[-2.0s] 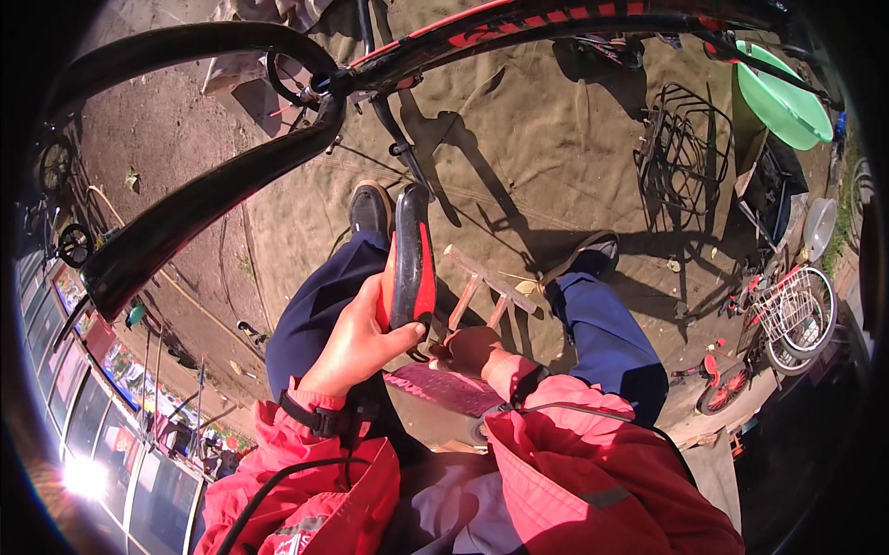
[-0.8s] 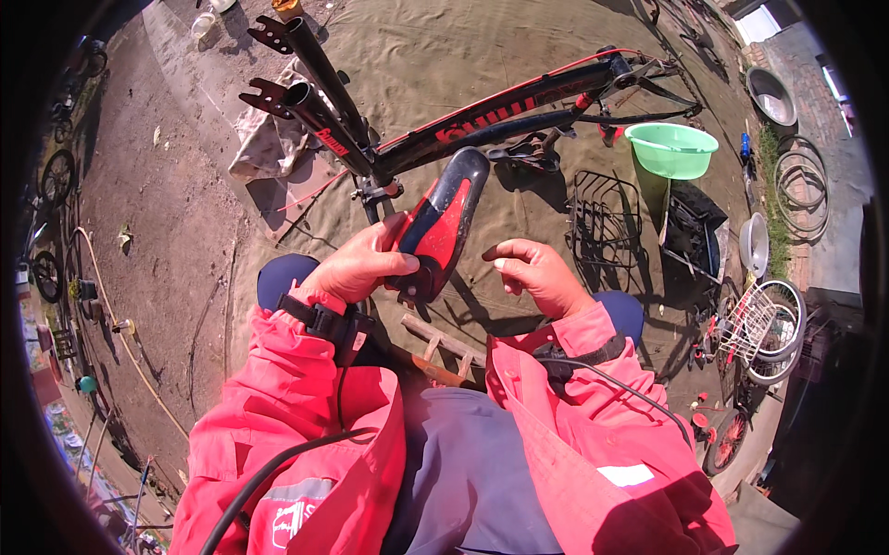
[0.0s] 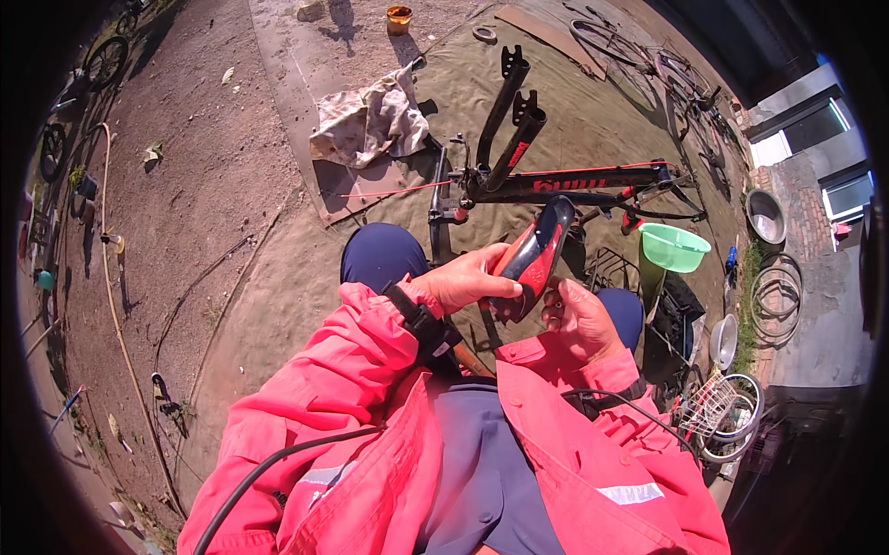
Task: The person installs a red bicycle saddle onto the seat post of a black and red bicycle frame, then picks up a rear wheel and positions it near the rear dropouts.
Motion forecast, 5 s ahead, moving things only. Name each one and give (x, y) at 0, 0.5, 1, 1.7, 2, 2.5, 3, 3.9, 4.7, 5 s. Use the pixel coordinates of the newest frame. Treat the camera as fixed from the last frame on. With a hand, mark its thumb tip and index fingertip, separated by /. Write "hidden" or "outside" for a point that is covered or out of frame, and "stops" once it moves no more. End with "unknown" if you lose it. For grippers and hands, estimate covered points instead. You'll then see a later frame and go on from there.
red and black plastic mudguard: (535, 258) (549, 270) (542, 247) (567, 223) (573, 222) (562, 222) (556, 223) (558, 216) (574, 232) (575, 235)
left hand: (521, 289)/(529, 264) (518, 307)/(527, 274) (499, 288)/(485, 263) (512, 251)/(511, 249) (516, 243)/(514, 240) (508, 229)/(503, 223) (503, 224)/(495, 215) (509, 234)/(510, 216) (514, 236)/(529, 218) (524, 249)/(527, 236)
right hand: (563, 285)/(547, 278) (579, 288)/(551, 275) (563, 257)/(552, 257) (578, 233)/(572, 226) (581, 234)/(576, 224) (572, 235)/(567, 232) (568, 235)/(562, 236) (571, 233)/(558, 239) (615, 235)/(571, 220) (616, 236)/(568, 215)

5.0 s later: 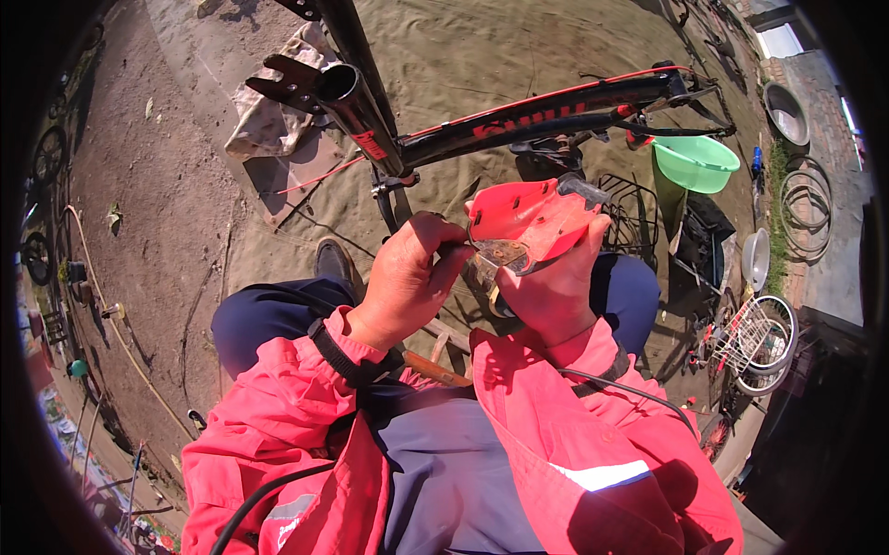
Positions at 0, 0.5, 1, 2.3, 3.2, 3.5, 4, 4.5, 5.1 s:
red and black plastic mudguard: (535, 222) (512, 237) (521, 231) (512, 253) (504, 258) (502, 256) (504, 274) (480, 298) (462, 322)
small metal nut: hidden hidden hidden hidden (472, 237) (468, 225) (451, 237) (430, 254) (466, 146)
left hand: (459, 254)/(457, 239) (474, 271)/(483, 230) (474, 264)/(474, 232) (462, 235)/(451, 233) (461, 232)/(456, 221) (458, 224)/(465, 227) (445, 241)/(485, 282) (406, 261)/(466, 279) (371, 307)/(440, 296)
right hand: (604, 218)/(524, 186) (594, 225)/(488, 199) (606, 225)/(497, 191) (530, 268)/(477, 213) (529, 310)/(481, 234) (515, 307)/(487, 230) (522, 340)/(466, 228) (526, 326)/(437, 231) (474, 145)/(463, 134)

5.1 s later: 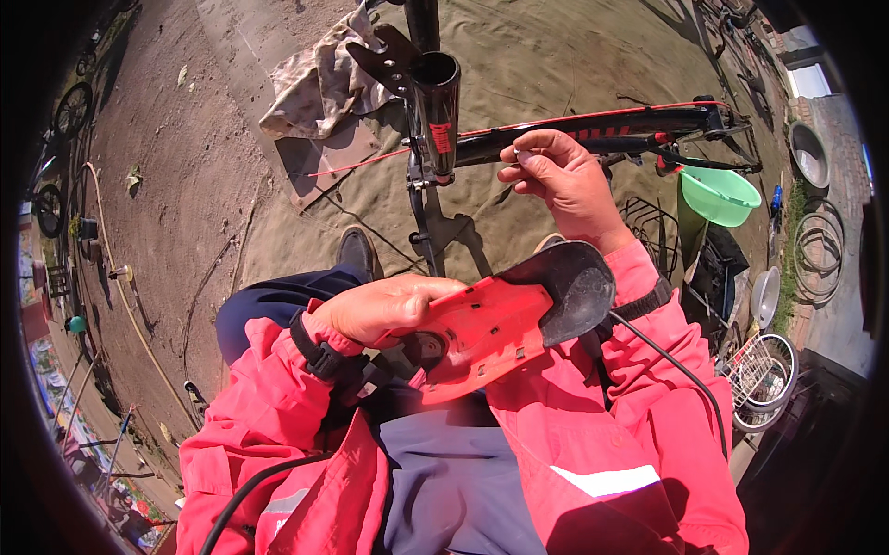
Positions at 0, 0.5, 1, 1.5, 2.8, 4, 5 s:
red and black plastic mudguard: (500, 323) (491, 311) (477, 246) (492, 215) (531, 114) (518, 117) (515, 118)
small metal nut: (518, 153) (473, 137) hidden hidden hidden hidden hidden
left hand: (419, 299)/(476, 296) (415, 288)/(469, 294) (419, 220)/(467, 236) (445, 192)/(491, 205) (404, 170)/(400, 151) (414, 117)/(413, 105) (453, 132)/(450, 122)
right hand: (526, 153)/(516, 141) (484, 135)/(473, 130) (505, 132)/(497, 128) (563, 128)/(531, 134) (600, 104)/(596, 111) (589, 105)/(584, 117) (586, 105)/(576, 112)

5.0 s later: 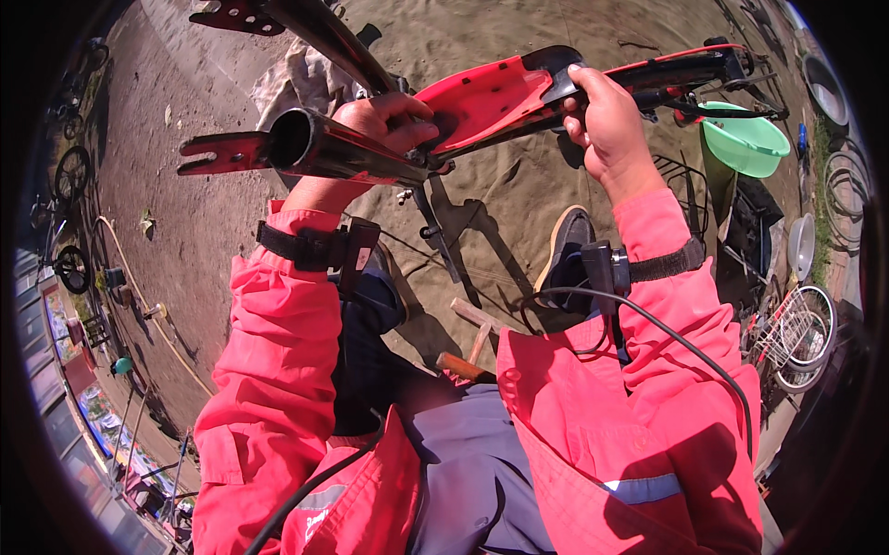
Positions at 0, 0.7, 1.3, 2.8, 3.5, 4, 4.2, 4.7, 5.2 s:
left hand: (425, 131)/(421, 119) (435, 134)/(433, 122) (379, 113)/(364, 106) (410, 101)/(409, 67) (409, 101)/(409, 72) stops
right hand: (575, 69)/(565, 78) (574, 64)/(563, 75) (570, 64)/(565, 79) (584, 69)/(557, 82) (498, 128)/(481, 124) (498, 129)/(480, 124) (495, 134)/(478, 126) (472, 140)/(460, 133) (444, 124)/(437, 129)

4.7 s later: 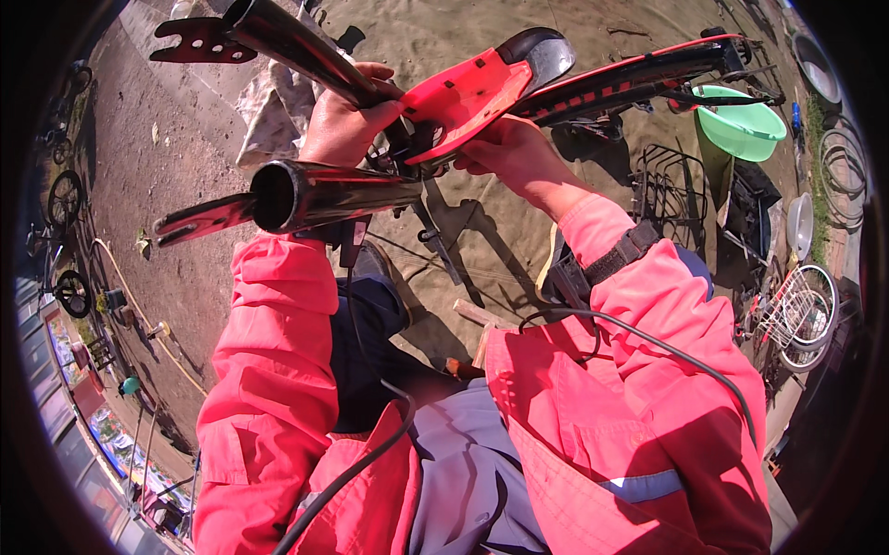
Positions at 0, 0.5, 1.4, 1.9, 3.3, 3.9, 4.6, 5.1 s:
right hand: (466, 145)/(453, 138) (436, 130)/(428, 135) (437, 139)/(429, 137) (437, 132)/(429, 143) (430, 143)/(427, 146) stops

